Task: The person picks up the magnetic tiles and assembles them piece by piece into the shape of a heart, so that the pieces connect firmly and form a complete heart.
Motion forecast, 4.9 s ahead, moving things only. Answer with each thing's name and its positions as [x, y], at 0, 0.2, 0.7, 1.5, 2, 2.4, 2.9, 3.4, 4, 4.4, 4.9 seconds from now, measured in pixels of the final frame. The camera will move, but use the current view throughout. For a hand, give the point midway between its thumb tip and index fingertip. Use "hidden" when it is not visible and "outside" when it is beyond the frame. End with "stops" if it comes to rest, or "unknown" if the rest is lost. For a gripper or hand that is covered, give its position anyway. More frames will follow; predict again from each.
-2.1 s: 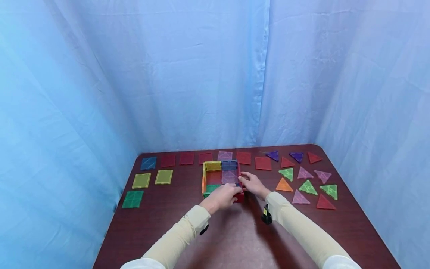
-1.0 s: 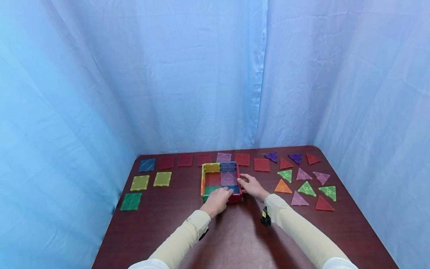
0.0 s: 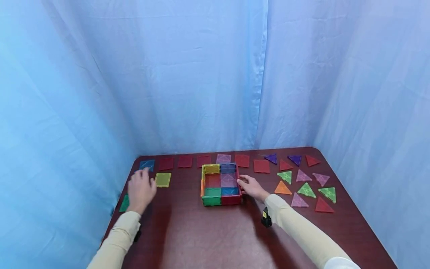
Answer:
green square magnetic tile: [126, 203] [126, 203] [133, 200] [149, 198] [185, 170] [206, 167] [214, 170] stops
left hand: [155, 173] [139, 176] [141, 198] [154, 198] [189, 171] [208, 168] [217, 172] [217, 173] [217, 173] [199, 164] [175, 185]

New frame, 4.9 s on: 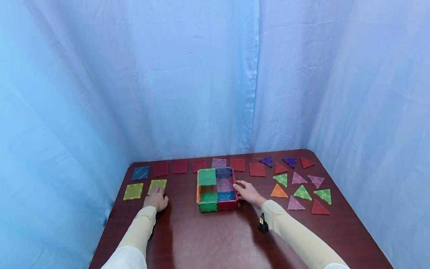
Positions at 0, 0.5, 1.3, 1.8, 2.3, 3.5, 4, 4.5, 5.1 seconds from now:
yellow square magnetic tile: [157, 186] [166, 190] [193, 157] [226, 167] [228, 173] [225, 175] stops
yellow square magnetic tile: [133, 191] [133, 191] [133, 191] [133, 191] [133, 191] [133, 191] [133, 191] [139, 193] [145, 194]
left hand: [170, 191] [172, 191] [195, 163] [227, 171] [229, 177] [224, 176] [196, 168] unknown

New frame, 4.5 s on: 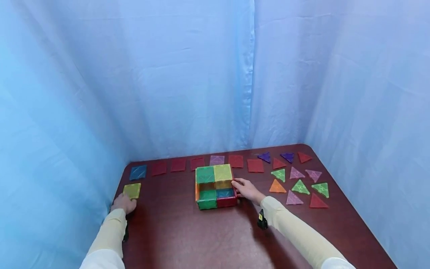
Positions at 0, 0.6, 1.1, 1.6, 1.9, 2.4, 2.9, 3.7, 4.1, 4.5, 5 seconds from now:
yellow square magnetic tile: [137, 192] [143, 193] [150, 193] [160, 197] [176, 184] [199, 186] [206, 190] stops
right hand: [236, 180] [236, 180] [236, 180] [236, 180] [236, 180] [237, 180] [236, 180] [236, 180] [241, 171] [254, 171] [255, 172]

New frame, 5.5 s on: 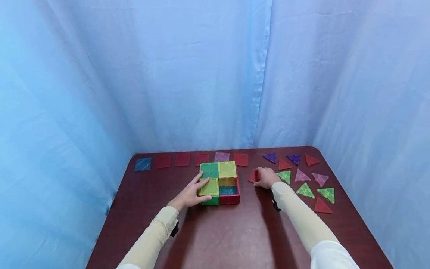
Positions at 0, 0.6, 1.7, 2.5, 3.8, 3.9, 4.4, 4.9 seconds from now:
multicolored magnetic tile box: [219, 184] [219, 184] [219, 184] [219, 184] [150, 198] [148, 199] [142, 196] [135, 197]
red square magnetic tile: [229, 200] [229, 200] [229, 200] [229, 200] [156, 215] [155, 216] [147, 213] [141, 214]
green square magnetic tile: [210, 170] [210, 170] [210, 170] [210, 170] [139, 184] [137, 185] [132, 182] [126, 184]
yellow square magnetic tile: [227, 170] [227, 170] [227, 170] [227, 170] [158, 183] [156, 183] [150, 181] [144, 182]
yellow square magnetic tile: [210, 187] [210, 187] [210, 187] [210, 187] [140, 205] [138, 206] [132, 201] [121, 202]
red square magnetic tile: [255, 176] [246, 168] [228, 186] [229, 186] [155, 201] [153, 202] [146, 199] [140, 200]
left hand: [214, 186] [214, 186] [214, 186] [203, 172] [139, 186] [136, 186] [129, 183] [124, 183]
right hand: [258, 176] [245, 168] [228, 185] [242, 167] [172, 189] [174, 190] [250, 175] [268, 193]

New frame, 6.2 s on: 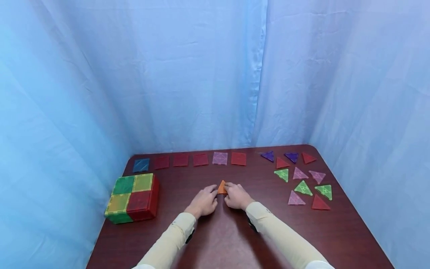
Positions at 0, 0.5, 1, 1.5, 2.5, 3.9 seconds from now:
green triangular magnetic tile: [283, 174] [283, 174] [283, 172] [271, 176] [223, 182] [224, 181]
right hand: [229, 190] [249, 175] [280, 181] [270, 180] [229, 184] [275, 169]

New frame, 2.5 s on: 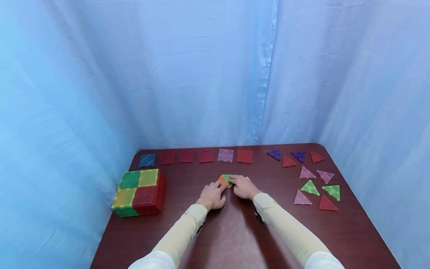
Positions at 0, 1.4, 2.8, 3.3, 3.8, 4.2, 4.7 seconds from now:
orange triangular magnetic tile: [222, 182] [223, 182] [222, 181] [222, 183] [219, 180] [218, 167] [217, 168]
green triangular magnetic tile: [228, 179] [229, 178] [229, 178] [229, 178] [227, 175] [225, 164] [225, 165]
red triangular magnetic tile: [288, 162] [284, 162] [236, 183] [236, 181] [235, 178] [233, 165] [232, 166]
left hand: [229, 190] [231, 190] [230, 190] [221, 184] [219, 179] [217, 166] [218, 167]
right hand: [235, 181] [281, 167] [239, 183] [242, 180] [240, 176] [238, 165] [237, 165]

